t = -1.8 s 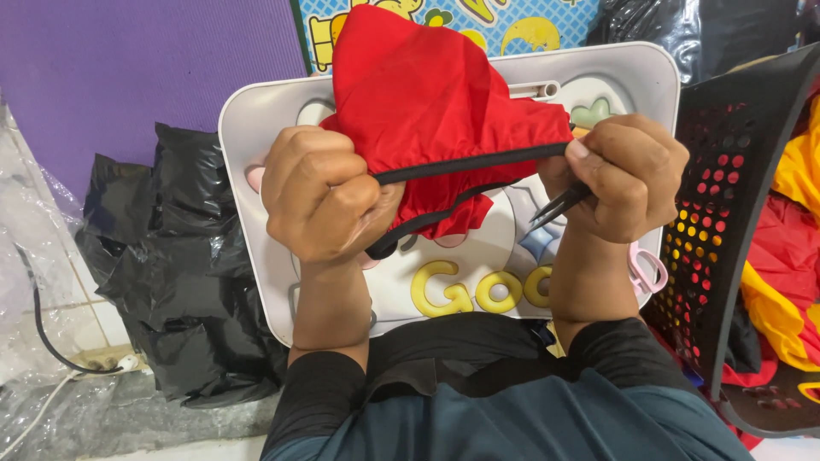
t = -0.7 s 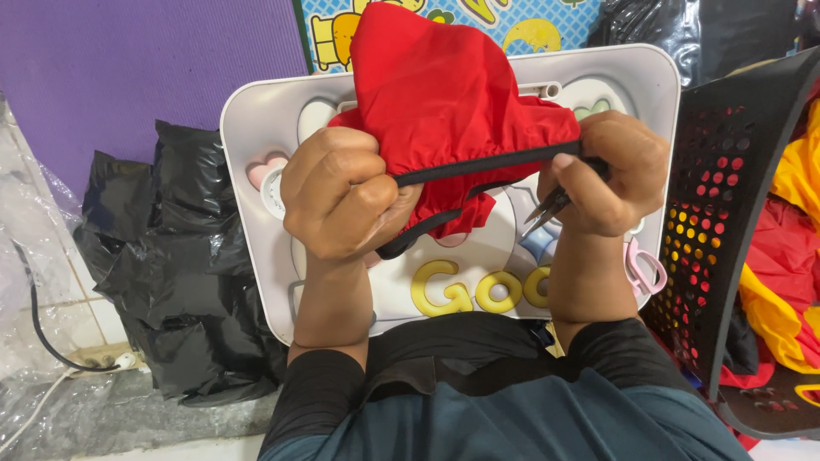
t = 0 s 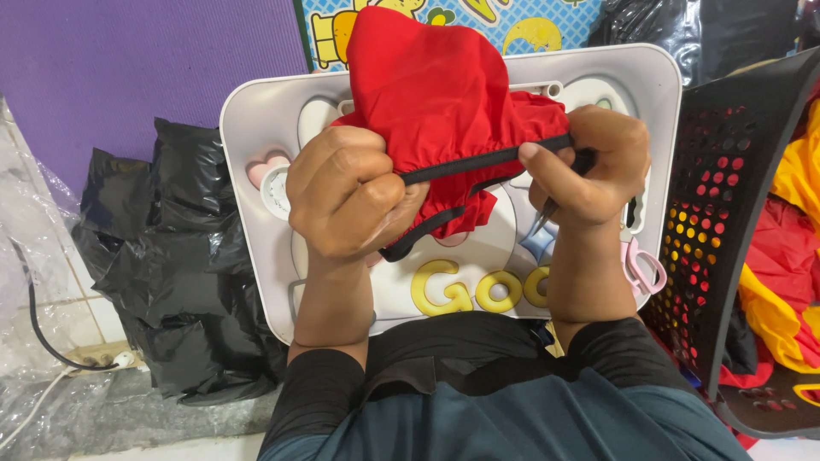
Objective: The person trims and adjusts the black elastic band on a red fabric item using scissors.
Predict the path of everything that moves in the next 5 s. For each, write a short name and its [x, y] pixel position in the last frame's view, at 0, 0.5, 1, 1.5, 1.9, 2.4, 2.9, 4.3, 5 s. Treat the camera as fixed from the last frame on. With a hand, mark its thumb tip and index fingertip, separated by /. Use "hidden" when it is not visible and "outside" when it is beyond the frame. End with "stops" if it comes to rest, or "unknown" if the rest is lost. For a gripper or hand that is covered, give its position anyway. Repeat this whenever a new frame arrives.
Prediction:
red fabric cover with black elastic band: [438, 122] [458, 110] [466, 148] [470, 155] [479, 125] [453, 154] [436, 142] [444, 182] [485, 134]
black thread snips: [551, 205] [600, 180] [658, 108] [588, 138] [515, 195] [538, 174] [567, 150] [563, 177] [573, 184]
left hand: [417, 143]/[394, 192] [415, 136]/[410, 126] [379, 142]/[385, 163] [421, 153]/[428, 142] [474, 167]/[474, 155] [477, 359]/[476, 356] [413, 277]/[412, 275] [625, 402]/[667, 392] [481, 143]/[496, 118]
right hand: [556, 134]/[529, 151] [571, 107]/[571, 117] [605, 98]/[592, 88] [575, 110]/[558, 76] [479, 155]/[485, 141] [513, 127]/[515, 119] [509, 98]/[533, 101] [527, 135]/[534, 134] [532, 130]/[548, 118]

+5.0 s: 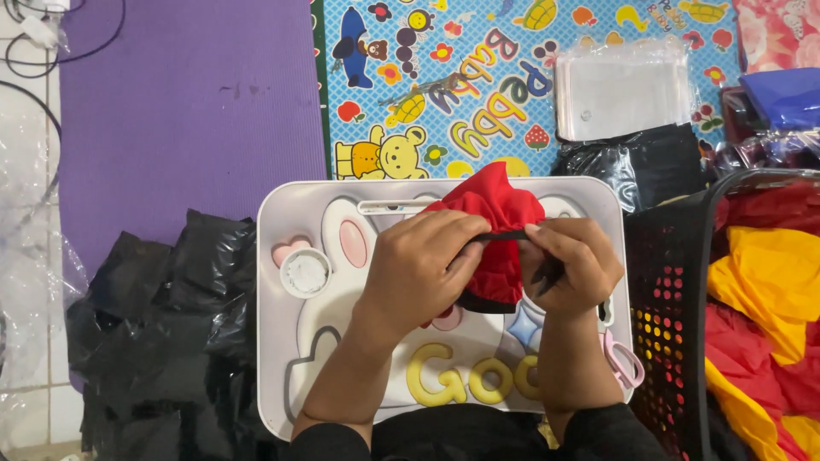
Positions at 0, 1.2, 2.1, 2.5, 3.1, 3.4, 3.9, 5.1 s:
black thread snips: [548, 271] [560, 268] [564, 246] [560, 243] [559, 220] [534, 240] [542, 232] [531, 242]
left hand: [484, 238]/[494, 222] [474, 259]/[473, 246] [460, 255]/[477, 213] [474, 256]/[478, 243] [477, 256]/[478, 239] [470, 246]/[467, 229] [474, 247]/[470, 227] [477, 242]/[479, 241]
right hand: [518, 233]/[528, 226] [545, 231]/[544, 226] [533, 225]/[541, 221] [531, 227]/[540, 219] [532, 224]/[549, 186] [512, 247]/[537, 219] [526, 244]/[544, 220] [521, 250]/[534, 222]

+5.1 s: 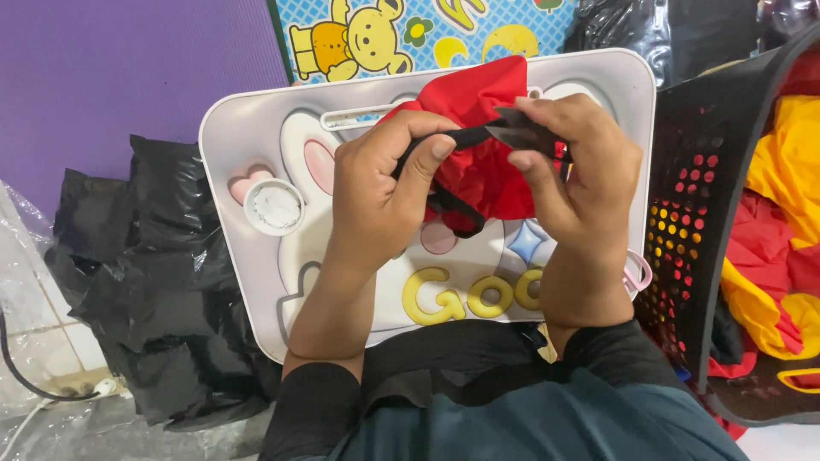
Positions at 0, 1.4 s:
red fabric cover with black elastic band: [471, 138] [492, 126]
black thread snips: [525, 132] [569, 172]
left hand: [450, 142]/[453, 140] [466, 191]/[455, 139]
right hand: [512, 145]/[529, 101] [560, 121]/[589, 141]

